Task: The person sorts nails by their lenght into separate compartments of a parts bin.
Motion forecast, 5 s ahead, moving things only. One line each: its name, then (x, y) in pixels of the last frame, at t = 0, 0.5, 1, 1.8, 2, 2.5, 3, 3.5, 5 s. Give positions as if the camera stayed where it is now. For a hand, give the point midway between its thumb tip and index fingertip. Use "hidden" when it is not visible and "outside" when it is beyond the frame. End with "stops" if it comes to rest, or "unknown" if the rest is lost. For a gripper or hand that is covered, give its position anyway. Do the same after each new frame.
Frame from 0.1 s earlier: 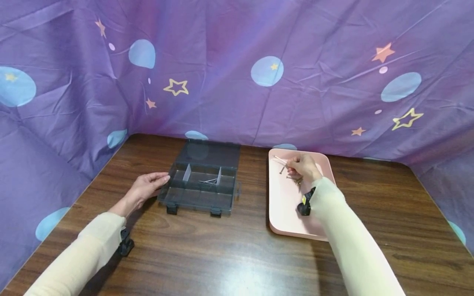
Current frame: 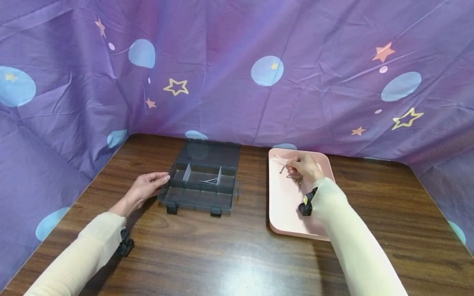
long silver nail: (282, 159) (280, 154) (253, 151) (213, 162) (207, 164) (203, 169) (204, 181) stops
right hand: (294, 164) (292, 159) (266, 157) (229, 167) (224, 169) (220, 172) (220, 173) (226, 167) (309, 176)

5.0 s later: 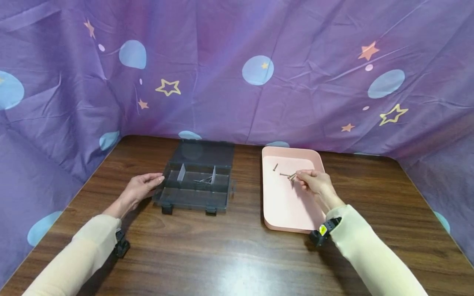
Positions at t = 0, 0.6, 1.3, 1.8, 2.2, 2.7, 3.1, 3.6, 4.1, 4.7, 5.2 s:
short brass screw: (293, 183) (293, 183) (293, 185) (292, 185) (292, 183) (292, 184) (292, 181) (279, 172) (244, 167) (223, 174) (222, 182)
right hand: (302, 173) (301, 181) (299, 185) (298, 185) (298, 186) (299, 186) (299, 184) (286, 176) (252, 170) (232, 178) (232, 179)

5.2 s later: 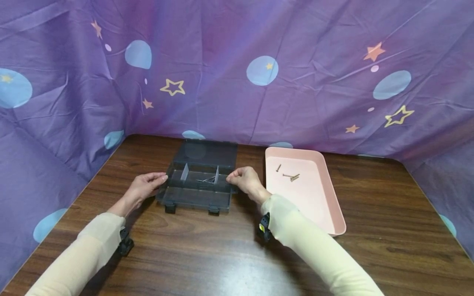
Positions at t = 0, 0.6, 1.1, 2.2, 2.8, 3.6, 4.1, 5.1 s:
right hand: (235, 180) (243, 172) (273, 163) (307, 171) (305, 176) (302, 178) stops

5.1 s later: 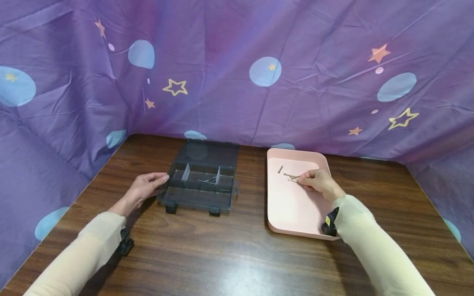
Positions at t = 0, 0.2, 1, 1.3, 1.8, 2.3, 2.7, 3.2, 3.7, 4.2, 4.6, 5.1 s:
short brass screw: (293, 179) (290, 175) (253, 164) (236, 167) (227, 175) (225, 177) (225, 190) stops
right hand: (303, 180) (300, 177) (264, 167) (248, 170) (239, 177) (237, 179) (238, 179) (250, 169) (277, 160) (298, 163) (306, 169) (306, 173)

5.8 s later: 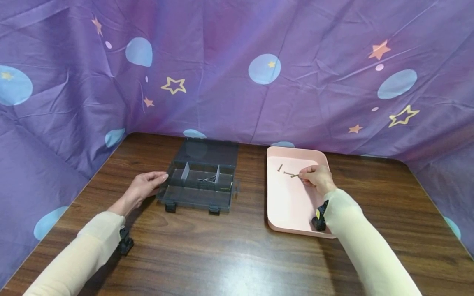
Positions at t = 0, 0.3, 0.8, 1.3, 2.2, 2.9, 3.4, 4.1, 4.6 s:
short brass screw: (295, 175) (294, 175) (293, 174) (293, 174) (293, 170) (274, 161) (254, 160) (229, 169) (224, 175)
short brass screw: (288, 173) (289, 173) (290, 171) (315, 179) stops
right hand: (304, 174) (304, 176) (304, 176) (303, 177) (303, 174) (285, 165) (266, 164) (242, 171) (237, 175)

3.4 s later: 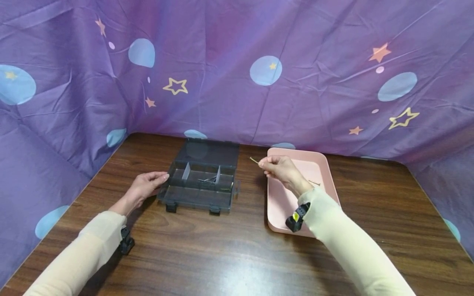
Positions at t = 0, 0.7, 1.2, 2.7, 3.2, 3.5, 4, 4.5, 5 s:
short brass screw: (255, 160) (230, 170) (224, 176) stops
right hand: (266, 165) (243, 172) (238, 176) (289, 169) (286, 170) (284, 170) (285, 172) stops

